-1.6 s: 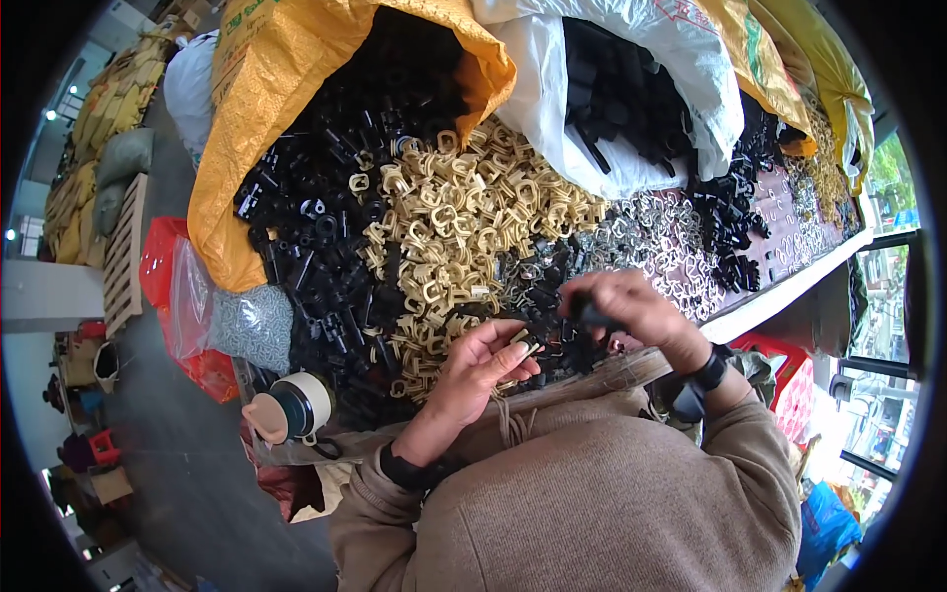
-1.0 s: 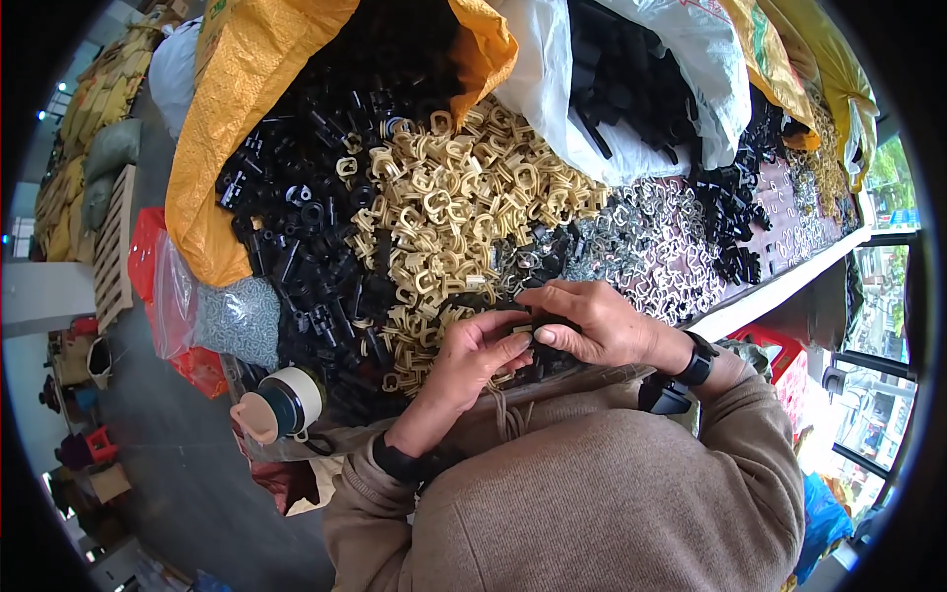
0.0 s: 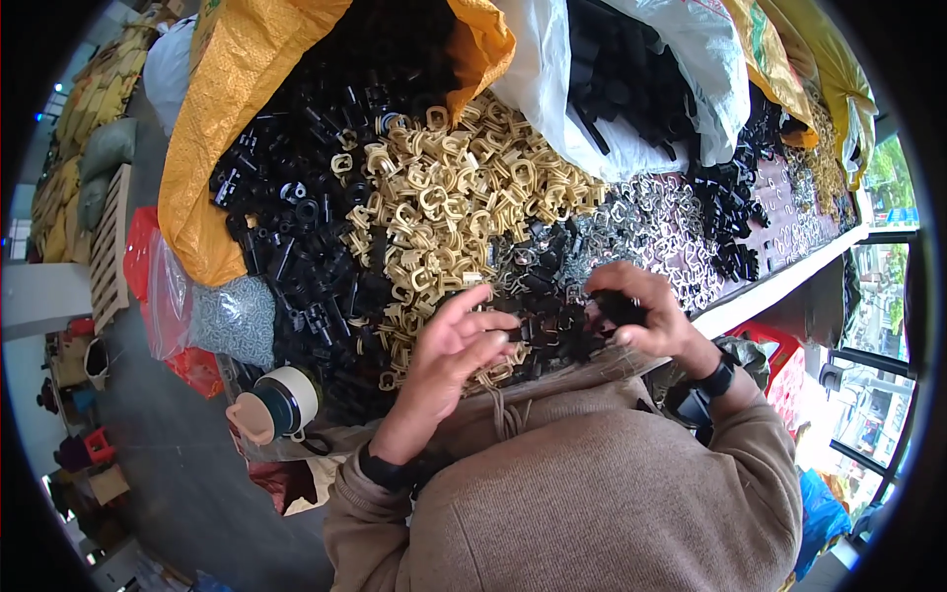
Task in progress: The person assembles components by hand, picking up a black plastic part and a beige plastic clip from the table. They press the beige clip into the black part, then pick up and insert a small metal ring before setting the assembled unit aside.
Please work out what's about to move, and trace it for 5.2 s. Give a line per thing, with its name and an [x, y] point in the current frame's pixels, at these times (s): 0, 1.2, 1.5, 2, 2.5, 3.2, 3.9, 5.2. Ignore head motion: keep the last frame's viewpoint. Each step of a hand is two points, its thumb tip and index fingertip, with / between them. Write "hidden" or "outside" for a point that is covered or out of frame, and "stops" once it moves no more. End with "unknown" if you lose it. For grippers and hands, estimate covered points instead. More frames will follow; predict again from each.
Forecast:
black plastic tubular core: hidden hidden hidden [389, 349] [462, 334] [478, 330] [478, 336] [507, 313]
left hand: [498, 335]/[493, 293] [385, 358]/[365, 325] [385, 362]/[374, 329] [382, 350]/[373, 309] [483, 330]/[467, 276] [511, 343]/[507, 312] [509, 328]/[498, 323] [497, 320]/[515, 299]
right hand: [621, 338]/[598, 287] [613, 317]/[616, 308] [613, 309]/[616, 298] [598, 304]/[599, 300] [538, 325]/[537, 314] [524, 322]/[514, 314] [518, 314]/[502, 310] [529, 338]/[530, 326]

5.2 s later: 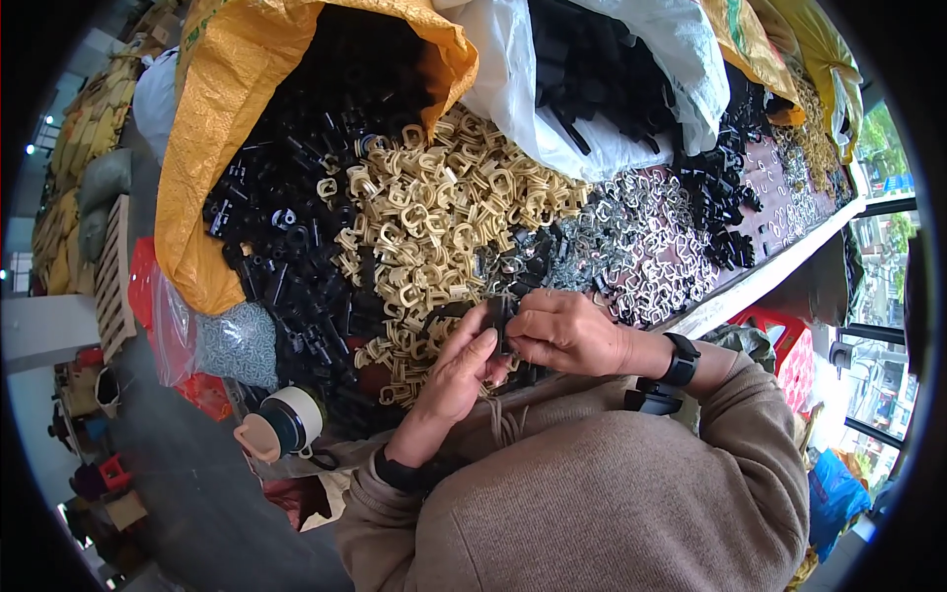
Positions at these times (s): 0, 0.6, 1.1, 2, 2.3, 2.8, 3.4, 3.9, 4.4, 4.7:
black plastic tubular core: [497, 323] [509, 327] [520, 325] [501, 322] [503, 320] [523, 316] stops
small silver metal ring: hidden hidden hidden [611, 262] [609, 263] [542, 311] [539, 330] [535, 334] [545, 326] [546, 321]
left hand: [487, 330]/[505, 307] [496, 338]/[512, 322] [508, 343]/[521, 327] [486, 334]/[498, 320] [490, 333]/[501, 319] [508, 329]/[517, 309] [502, 324]/[512, 307] [502, 323]/[517, 310] stops
right hand: [520, 346]/[519, 334] [529, 351]/[524, 338] [542, 345]/[548, 332] [620, 256]/[610, 254] [615, 261]/[606, 260] [556, 304]/[548, 306] [553, 331]/[546, 319] [550, 345]/[547, 324] [557, 328]/[558, 316] [557, 321]/[557, 309]

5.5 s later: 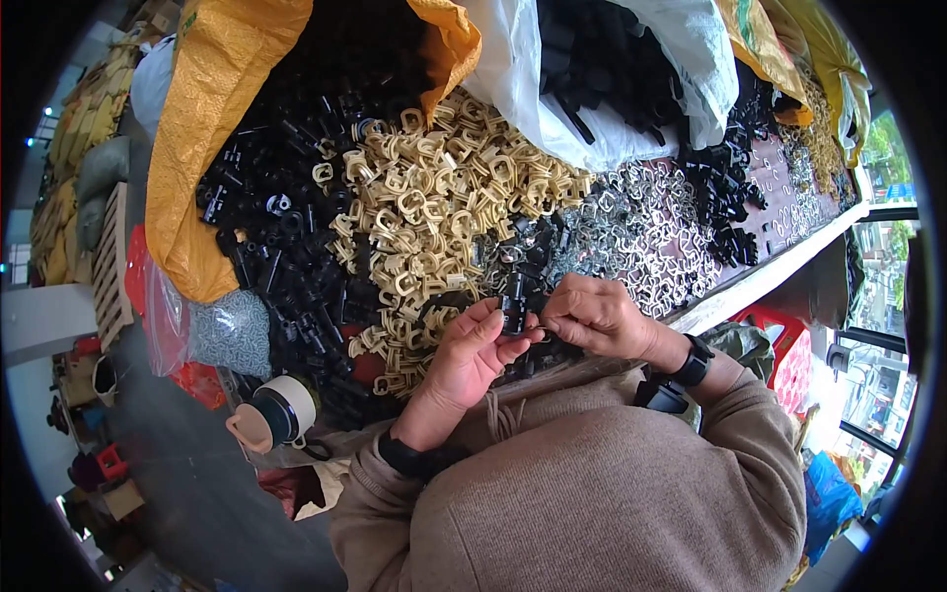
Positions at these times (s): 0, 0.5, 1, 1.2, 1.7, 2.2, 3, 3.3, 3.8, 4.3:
left hand: [493, 313]/[516, 305] [506, 321]/[520, 304] [509, 322]/[523, 304] [509, 321]/[524, 304] [508, 318]/[523, 306] [508, 316]/[522, 305] [503, 317]/[518, 308] [503, 317]/[518, 308] [506, 318]/[519, 308] [514, 324]/[524, 310]

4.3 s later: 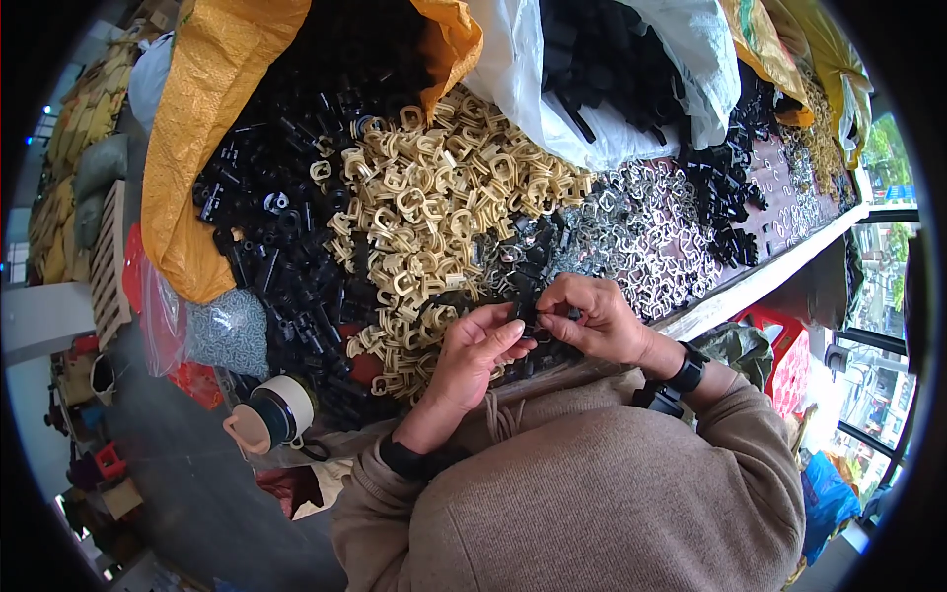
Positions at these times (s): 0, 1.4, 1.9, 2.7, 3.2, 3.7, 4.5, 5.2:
black plastic tubular core: [525, 306] [480, 299] [491, 297] [502, 302] [493, 303] [498, 298] [521, 319] [512, 318]
small silver metal ring: [533, 321] [481, 308] [493, 306] hidden hidden hidden hidden hidden
beige plastic clip: hidden hidden [525, 265] [501, 314] [493, 318] [500, 311] [516, 320] [515, 330]
small black plastic button: hidden hidden hidden hidden hidden [535, 277] [522, 314] hidden
left hand: [513, 324]/[524, 309] [463, 317]/[475, 301] [476, 314]/[488, 298] [490, 320]/[500, 306] [481, 317]/[495, 312] [489, 314]/[497, 305] [511, 320]/[530, 316] [503, 323]/[520, 327]
right hand: [548, 322]/[550, 312] [514, 249]/[512, 237] [534, 266]/[528, 272] [516, 307]/[519, 298] [579, 244]/[570, 230] [548, 288]/[536, 272] [528, 336]/[523, 305] [588, 99]/[594, 85]

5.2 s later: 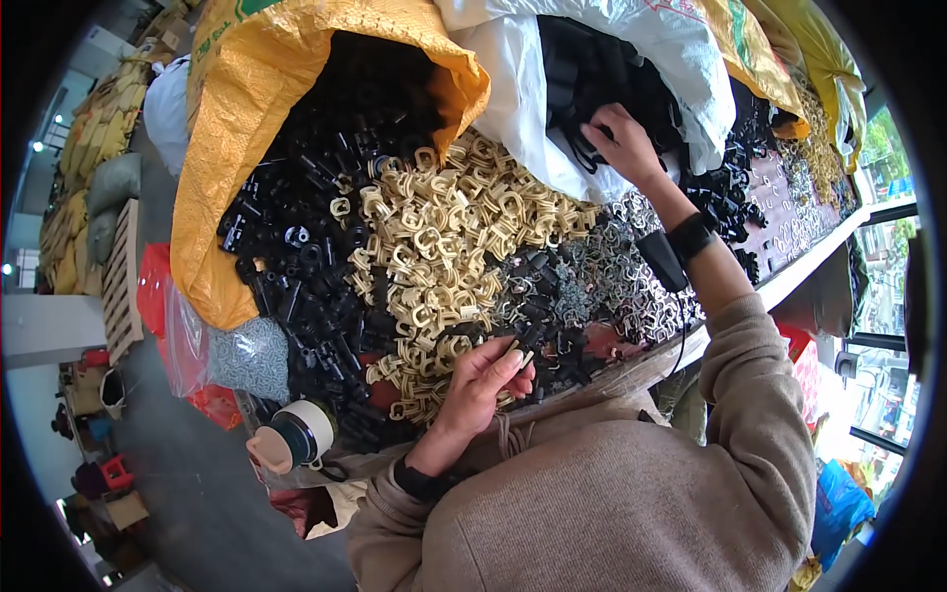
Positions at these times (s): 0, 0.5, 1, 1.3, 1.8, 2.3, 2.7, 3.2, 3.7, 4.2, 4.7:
black plastic outer sleeve: [598, 135] [588, 325] [567, 340] [562, 341] [532, 322] [553, 358] [545, 355] [529, 357] [713, 331] hidden hidden
left hand: [514, 352]/[530, 355] [528, 355]/[534, 336] [521, 355]/[526, 335] [525, 357]/[527, 337] [498, 328]/[499, 308] [520, 349]/[511, 308] [495, 325]/[493, 280] [497, 295]/[513, 255] [396, 308]/[391, 275] [383, 317]/[365, 292] [342, 285]/[322, 264]
right hand: [591, 132]/[597, 117] [610, 339]/[575, 299] [576, 360]/[546, 327] [568, 365]/[537, 326] [535, 351]/[508, 295] [559, 410]/[488, 338] [569, 406]/[501, 348] [534, 387]/[492, 353] [739, 306]/[686, 318] [707, 377]/[703, 369] [588, 329]/[581, 311]

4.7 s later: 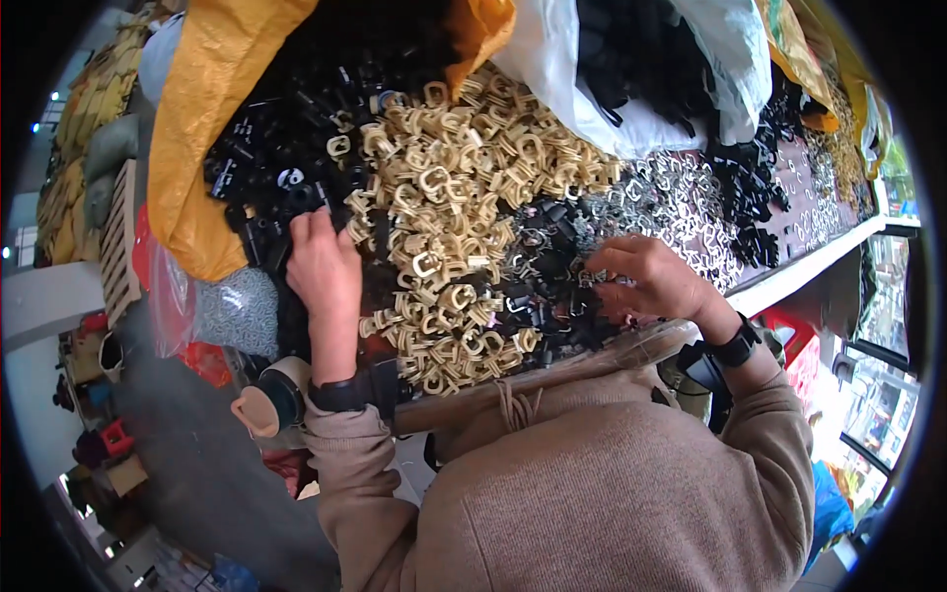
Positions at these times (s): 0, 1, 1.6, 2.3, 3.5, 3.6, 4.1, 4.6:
black plastic tubular core: [308, 200] [523, 307] [505, 298] [511, 301] [509, 303] [515, 291] [536, 285] [539, 283]
left hand: [341, 231]/[320, 209] [521, 324]/[530, 292] [528, 319]/[525, 287] [487, 304]/[516, 273] [532, 310]/[529, 302] [522, 299]/[531, 285] [519, 297]/[532, 271] [533, 303]/[544, 277]
right hand: [606, 292]/[600, 272] [561, 308]/[562, 298] [571, 332]/[569, 324] [564, 310]/[561, 302] [546, 298]/[543, 308] [545, 296]/[543, 301] [547, 305]/[549, 295] [549, 309]/[553, 301]

